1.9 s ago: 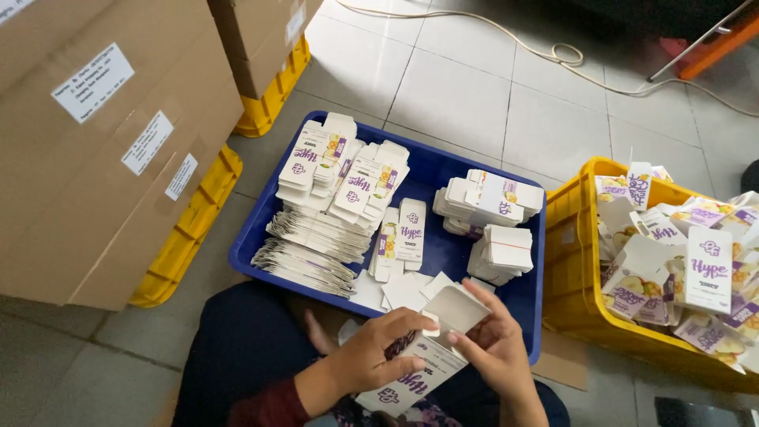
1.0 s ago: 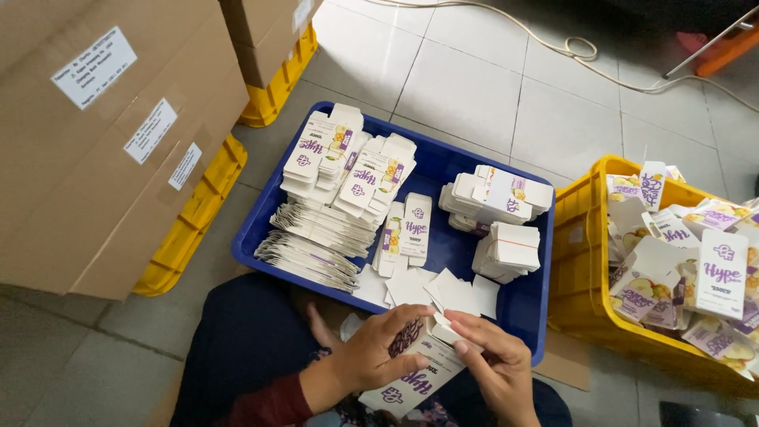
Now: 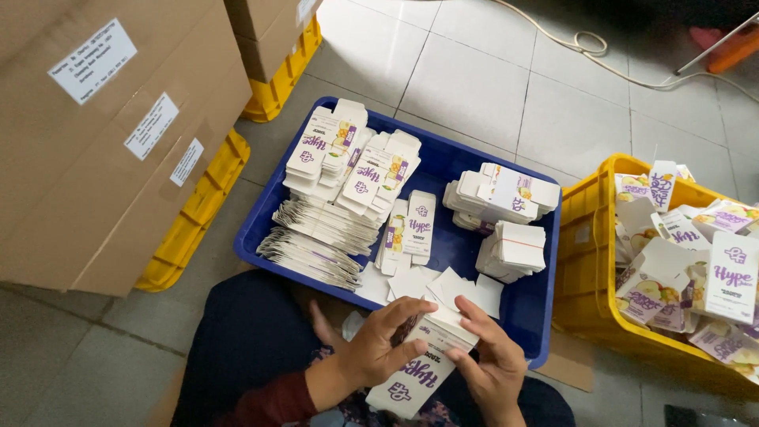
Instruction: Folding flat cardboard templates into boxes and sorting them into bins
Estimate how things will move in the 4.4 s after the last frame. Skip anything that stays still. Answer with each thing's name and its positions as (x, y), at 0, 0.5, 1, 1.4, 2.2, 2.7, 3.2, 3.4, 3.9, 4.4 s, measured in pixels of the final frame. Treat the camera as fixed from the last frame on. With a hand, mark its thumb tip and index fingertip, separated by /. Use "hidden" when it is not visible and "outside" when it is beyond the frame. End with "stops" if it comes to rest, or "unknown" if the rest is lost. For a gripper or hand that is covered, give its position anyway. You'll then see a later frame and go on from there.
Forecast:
Hype Juice carton: (422, 358) (418, 355) (423, 338) (430, 324) (422, 327) (406, 322) (442, 320) (415, 273) (389, 255) (393, 260)
left hand: (427, 344)/(437, 306) (426, 335)/(431, 307) (434, 330)/(419, 273) (441, 359)/(421, 277) (450, 347)/(405, 268) (402, 296)/(409, 291) (415, 361)/(437, 274) (414, 303)/(417, 250) (399, 282)/(384, 236) (394, 285)/(386, 242)
right hand: (446, 353)/(459, 322) (444, 341)/(454, 321) (447, 326)/(462, 314) (434, 329)/(456, 323) (436, 338)/(457, 295) (421, 351)/(422, 310) (452, 316)/(448, 289) (497, 271)/(472, 267) (487, 323)/(493, 288) (503, 298)/(502, 295)

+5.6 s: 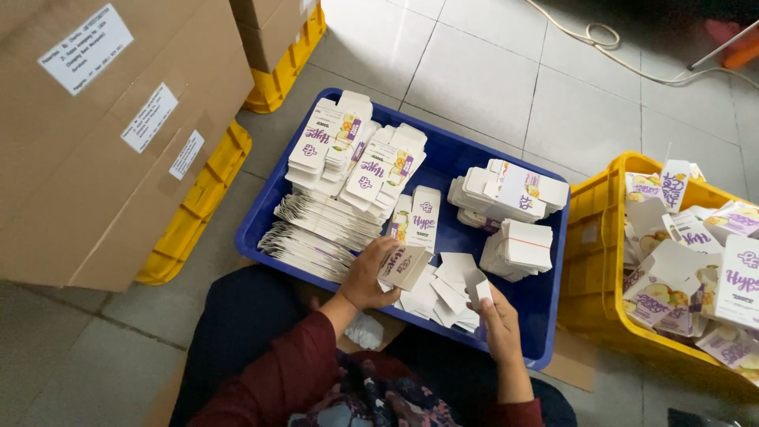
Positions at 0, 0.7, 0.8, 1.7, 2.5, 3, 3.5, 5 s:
Hype Juice carton: (403, 266) (403, 287) (404, 287) (406, 273) (406, 278) (402, 273) (402, 268) (384, 271)
white cardboard insert: (479, 291) (457, 282) (453, 280) (436, 277) (432, 284) (428, 280) (426, 276) hidden
left hand: (399, 287)/(399, 242) (399, 309)/(414, 266) (399, 309)/(414, 271) (393, 251)/(397, 236) (396, 255)/(401, 244) (393, 251)/(399, 244) (389, 248)/(397, 243) (378, 236)/(394, 245)
right hand: (484, 300)/(476, 281) (456, 298)/(463, 269) (452, 298)/(460, 269) (433, 293)/(429, 278) (428, 299)/(426, 282) (429, 304)/(419, 290) (431, 273)/(422, 272) (405, 277)/(401, 283)

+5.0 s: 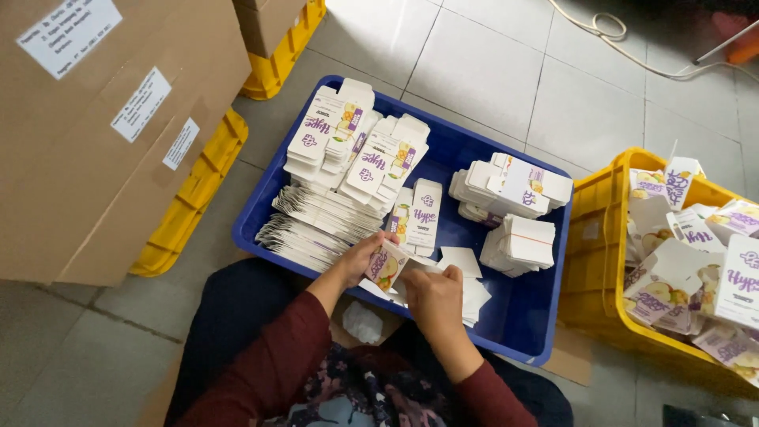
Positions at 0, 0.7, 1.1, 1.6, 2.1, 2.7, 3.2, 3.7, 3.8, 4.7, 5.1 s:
Hype Juice carton: (387, 266) (390, 266) (393, 261) (454, 267) (725, 317) (712, 308) stops
Hype Juice carton: (416, 216) (416, 216) (416, 216) (416, 216) (416, 216) (416, 216) (416, 216) (416, 216) (416, 216) (423, 212) (447, 234)
left hand: (381, 230)/(396, 239) (382, 232)/(395, 239) (378, 227)/(392, 231) (418, 279)/(418, 261) (402, 285)/(393, 266) (402, 282)/(391, 267) (401, 284)/(391, 267) (405, 285)/(391, 268) (404, 285)/(389, 267) (406, 288)/(392, 265) (405, 289)/(388, 269)
right hand: (408, 273)/(404, 279) (408, 278)/(407, 284) (418, 276)/(424, 259) (450, 293)/(510, 268) (721, 315)/outside (724, 307)/(721, 311) (698, 302)/(721, 330) (434, 247)/(449, 229) (411, 228)/(446, 217) (429, 232)/(447, 221) (465, 252)/(459, 245)

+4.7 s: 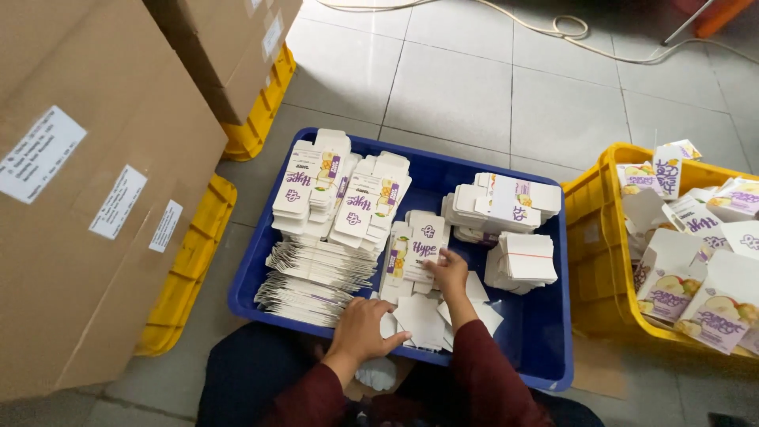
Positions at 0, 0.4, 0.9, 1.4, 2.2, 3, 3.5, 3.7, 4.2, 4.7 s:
Hype Juice carton: (416, 247) (439, 270) (446, 321) (445, 324) (440, 356) (453, 369) (420, 401) (429, 396) (439, 391) (433, 411)
left hand: (408, 333)/(391, 310) (407, 335)/(387, 315) (391, 324)/(410, 305) (431, 362)/(422, 313) (412, 345)/(442, 379) (417, 362)/(424, 330) (393, 354)/(432, 348) (414, 368)/(413, 316) (424, 368)/(430, 330) (436, 392)/(436, 376)
right hand: (425, 266)/(442, 251) (462, 285)/(454, 279) (477, 340)/(466, 324) (455, 356)/(477, 312) (446, 390)/(448, 380) (443, 385)/(468, 361) (440, 403)/(461, 337) (434, 391)/(446, 333) (440, 375)/(463, 328) (484, 359)/(467, 383)

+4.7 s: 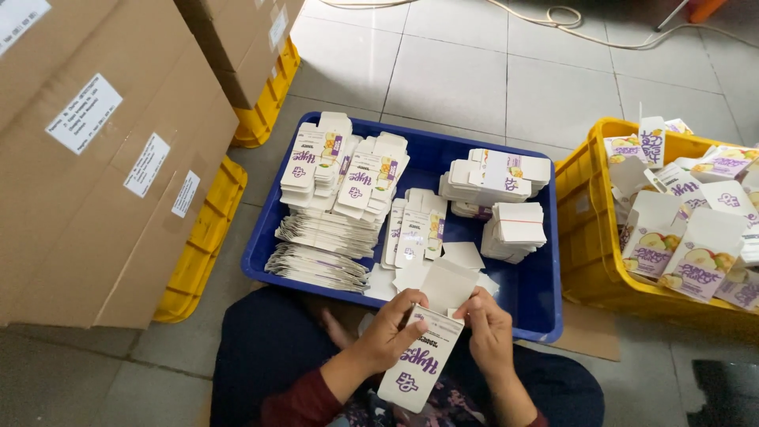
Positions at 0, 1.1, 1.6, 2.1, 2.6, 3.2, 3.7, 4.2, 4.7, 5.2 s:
Hype Juice carton: (425, 342) (414, 347) (412, 350) (410, 349) (416, 336) (415, 330) (382, 260) stops
left hand: (426, 323)/(427, 310) (425, 336)/(415, 283) (426, 330)/(436, 289) (427, 330)/(427, 316) (410, 305)/(408, 286) (394, 342)/(413, 275) (387, 276)/(376, 240) stops
right hand: (472, 301)/(458, 324) (451, 328)/(446, 307) (434, 344)/(440, 309) (433, 331)/(435, 312) (442, 321)/(446, 284) (434, 324)/(427, 304) (478, 265)/(486, 256) (451, 263)/(474, 245) (449, 279)/(475, 266) (456, 286)/(470, 262)

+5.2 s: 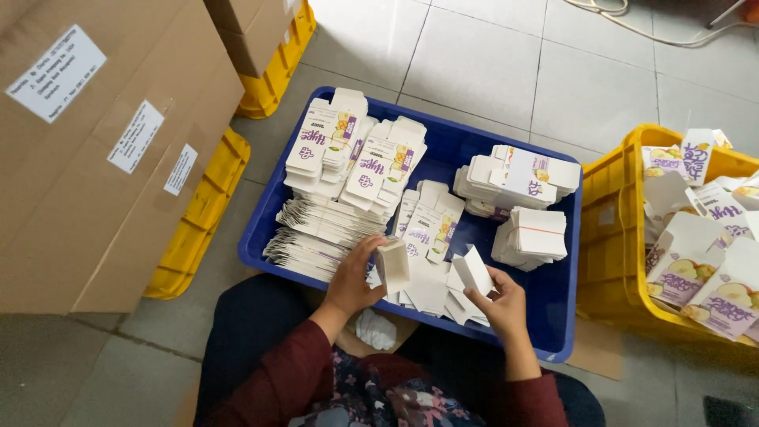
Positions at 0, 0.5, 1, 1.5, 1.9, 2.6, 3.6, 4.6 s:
Hype Juice carton: (393, 266) (397, 269) (387, 287) (386, 291) (378, 288) (373, 283) (377, 275) (382, 288)
white cardboard insert: (472, 272) (447, 295) (421, 291) (413, 291) (389, 288) (377, 284) hidden hidden
left hand: (395, 283)/(386, 241) (398, 298)/(398, 248) (388, 295)/(399, 265) (385, 300)/(397, 270) (380, 296)/(392, 260) (372, 287)/(388, 268) (376, 274)/(387, 264) (387, 291)/(391, 268)
right hand: (465, 295)/(481, 271) (458, 315)/(459, 279) (451, 311)/(442, 283) (446, 303)/(430, 272) (426, 292)/(404, 272) (413, 293)/(396, 280) (383, 294)/(389, 281) (412, 289)/(412, 285)

